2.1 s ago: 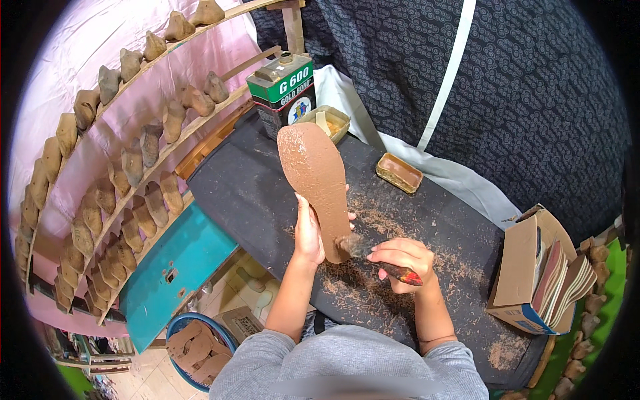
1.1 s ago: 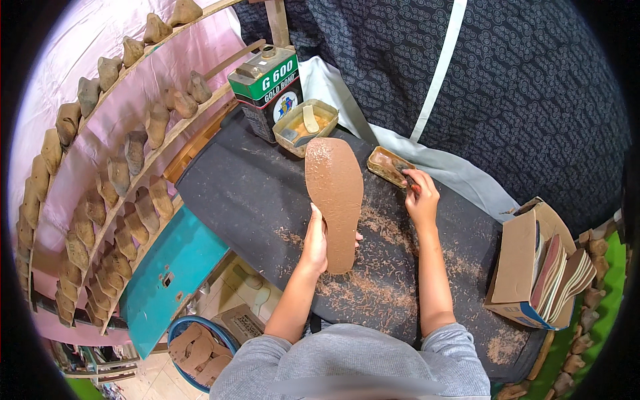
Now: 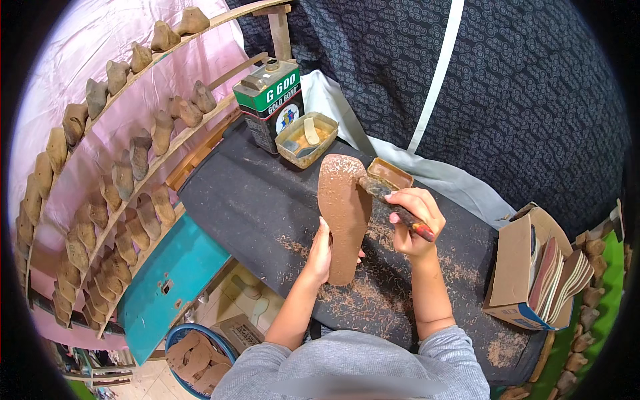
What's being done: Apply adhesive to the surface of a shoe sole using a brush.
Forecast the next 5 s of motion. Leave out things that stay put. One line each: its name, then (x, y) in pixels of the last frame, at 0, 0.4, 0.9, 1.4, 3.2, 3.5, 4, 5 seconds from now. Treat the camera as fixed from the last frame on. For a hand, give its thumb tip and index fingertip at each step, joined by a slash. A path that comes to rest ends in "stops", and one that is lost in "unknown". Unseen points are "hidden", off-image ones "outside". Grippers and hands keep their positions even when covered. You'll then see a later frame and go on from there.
brown shoe sole: (344, 217) (341, 215) (339, 212) (341, 213) (307, 208) (300, 208) (303, 206) (317, 203)
red-handled glue brush: (396, 208) (384, 226) (374, 238) (383, 234) (356, 251) (360, 269) (364, 270) (369, 270)
left hand: (319, 217)/(352, 220) (317, 215)/(351, 220) (315, 215)/(348, 214) (313, 214)/(348, 216) (283, 210)/(314, 196) (281, 210)/(311, 198) (283, 206)/(313, 193) (289, 204)/(323, 191)
right hand: (385, 209)/(389, 195) (378, 226)/(380, 217) (365, 243)/(365, 228) (373, 240)/(373, 228) (353, 262)/(352, 250) (353, 278)/(348, 266) (357, 277)/(354, 266) (361, 280)/(362, 268)

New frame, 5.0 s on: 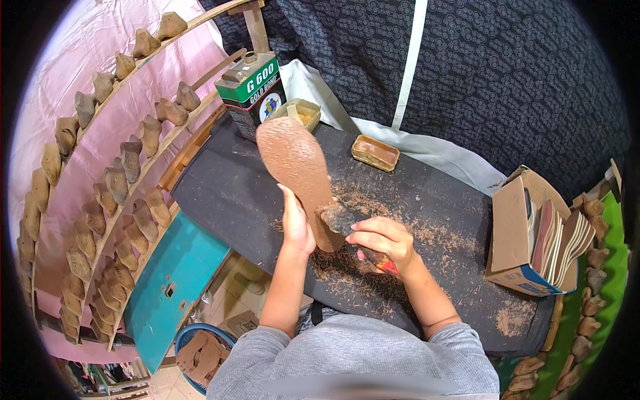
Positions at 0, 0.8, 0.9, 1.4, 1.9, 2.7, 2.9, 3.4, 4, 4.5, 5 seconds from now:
brown shoe sole: (303, 181) (281, 173) (277, 170) (273, 175) (284, 177) (301, 179) (296, 176) (300, 184) (320, 198) (327, 205) (352, 231)
red-handled glue brush: (359, 239) (353, 251) (350, 251) (363, 244) (368, 235) (362, 204) (351, 224) (389, 189) (382, 159) (377, 156) (377, 156)
left hand: (276, 185)/(309, 170) (260, 180)/(293, 160) (256, 178)/(290, 157) (251, 183)/(281, 160) unknown
right hand: (353, 250)/(351, 236) (348, 261)/(346, 248) (349, 262)/(345, 249) (359, 253)/(358, 242) (363, 248)/(361, 239) (358, 213)/(356, 200) (348, 235)/(345, 222) (386, 193)/(386, 184) (387, 164)/(382, 153) (391, 179)/(390, 163) (371, 227)/(372, 203)

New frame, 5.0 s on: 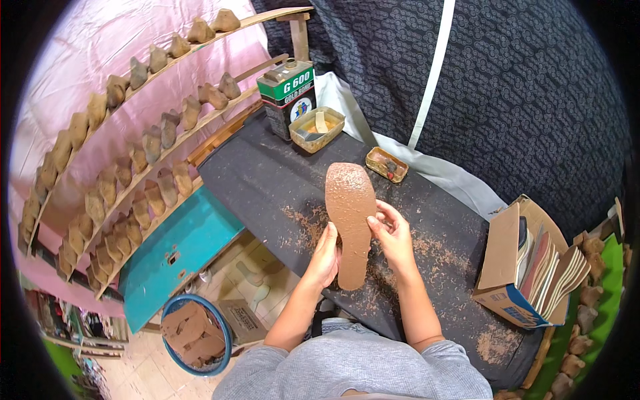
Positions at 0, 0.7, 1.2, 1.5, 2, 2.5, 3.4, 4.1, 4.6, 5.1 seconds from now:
brown shoe sole: (351, 222) (346, 278) (282, 319) (227, 344) (183, 346) (198, 323) (198, 323) (186, 334) (186, 334) hidden
left hand: (330, 222)/(346, 216) (345, 311)/(324, 285) (294, 345)/(270, 325) (246, 365)/(224, 349) (209, 369)/(186, 357) (225, 343)/(199, 334) (211, 340)/(202, 336) (176, 352)/(173, 351) (209, 362)/(205, 360) (298, 370)/(295, 370)
right hand: (368, 220)/(373, 201) (364, 278)/(369, 255) (298, 318)/(297, 294) (235, 341)/(231, 321) (188, 341)/(186, 326) (204, 320)/(204, 309) (204, 317)/(205, 309) (182, 341)/(184, 339) (224, 369)/(225, 367) (350, 394)/(351, 392)

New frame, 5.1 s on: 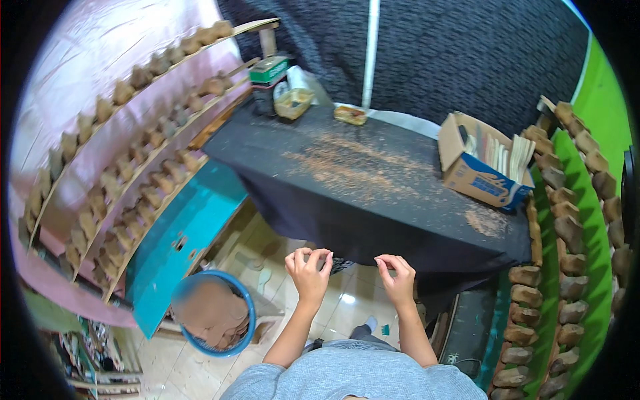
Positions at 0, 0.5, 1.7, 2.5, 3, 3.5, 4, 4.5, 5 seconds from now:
red-handled glue brush: (352, 116) (352, 116) (352, 116) (352, 116) (352, 116) (352, 115) (343, 95) (330, 111) (325, 121)
brown shoe sole: hidden (487, 140) (484, 140) (415, 130) (330, 129) (321, 128) (312, 120) stops
left hand: (330, 256)/(328, 254) (432, 218)/(431, 214) (454, 160)/(452, 156) (398, 149)/(397, 145) (322, 133)/(322, 132) (307, 135)/(319, 135) (297, 127)/(311, 126) (299, 126)/(316, 125) (293, 127)/(314, 127)
right hand: (381, 261)/(381, 258) (465, 226)/(467, 224) (479, 164)/(478, 164) (428, 156)/(425, 147) (367, 135)/(364, 135) (350, 119)/(352, 113) (350, 102)/(347, 93) (335, 117)/(331, 105) (327, 127)/(326, 116)

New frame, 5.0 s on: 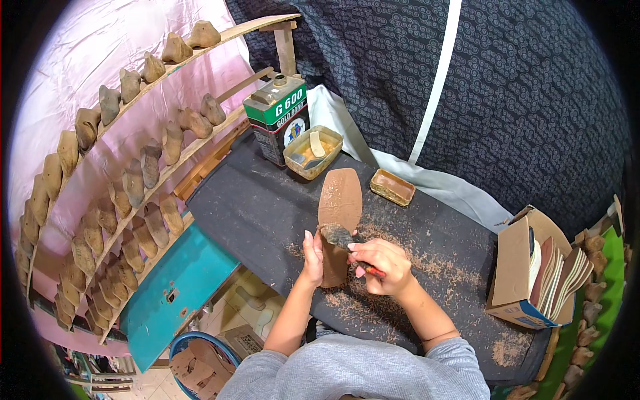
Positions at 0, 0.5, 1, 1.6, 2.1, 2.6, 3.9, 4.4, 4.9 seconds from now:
red-handled glue brush: (354, 252) (350, 262) (350, 268) (356, 279) (375, 266) (401, 189) (368, 279) (369, 248) (364, 260)
brown shoe sole: (338, 224) (334, 216) (324, 208) (310, 204) (301, 200) (320, 211) (306, 194) (328, 208) (335, 214)
left hand: (303, 229)/(337, 221) (291, 224)/(330, 211) (283, 214)/(327, 199) (290, 207)/(319, 190) (283, 205)/(306, 186) (299, 217)/(329, 205) (281, 198)/(309, 180) (300, 212)/(332, 202) (305, 220)/(334, 208)
right hand: (355, 262)/(357, 251) (353, 274)/(354, 263) (354, 285)/(353, 273) (357, 293)/(355, 282) (381, 274)/(379, 267) (412, 196)/(409, 187) (367, 296)/(370, 284) (368, 267)/(372, 253) (364, 277)/(368, 266)

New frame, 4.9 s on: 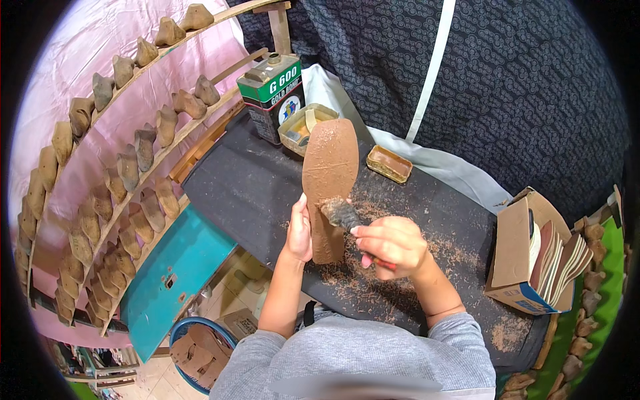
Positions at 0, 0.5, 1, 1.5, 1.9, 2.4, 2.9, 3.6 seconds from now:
red-handled glue brush: (359, 232) (361, 227) (393, 196) (386, 194) (394, 169) (395, 166) (396, 184) (387, 170)
brown shoe sole: (329, 188) (326, 190) (336, 199) (334, 200) (339, 200) (337, 199) (331, 199) (336, 197)
left hand: (299, 194)/(329, 183) (297, 196)/(329, 190) (310, 200)/(345, 205) (307, 201)/(343, 207) (311, 203)/(341, 204) (311, 203)/(339, 203) (307, 202)/(336, 202) (309, 200)/(342, 205)
right hand: (359, 251)/(363, 239) (362, 243)/(366, 230) (387, 212)/(395, 203) (383, 209)/(391, 198) (393, 187)/(396, 173) (394, 182)/(400, 171) (394, 195)/(401, 185) (384, 190)/(392, 177)

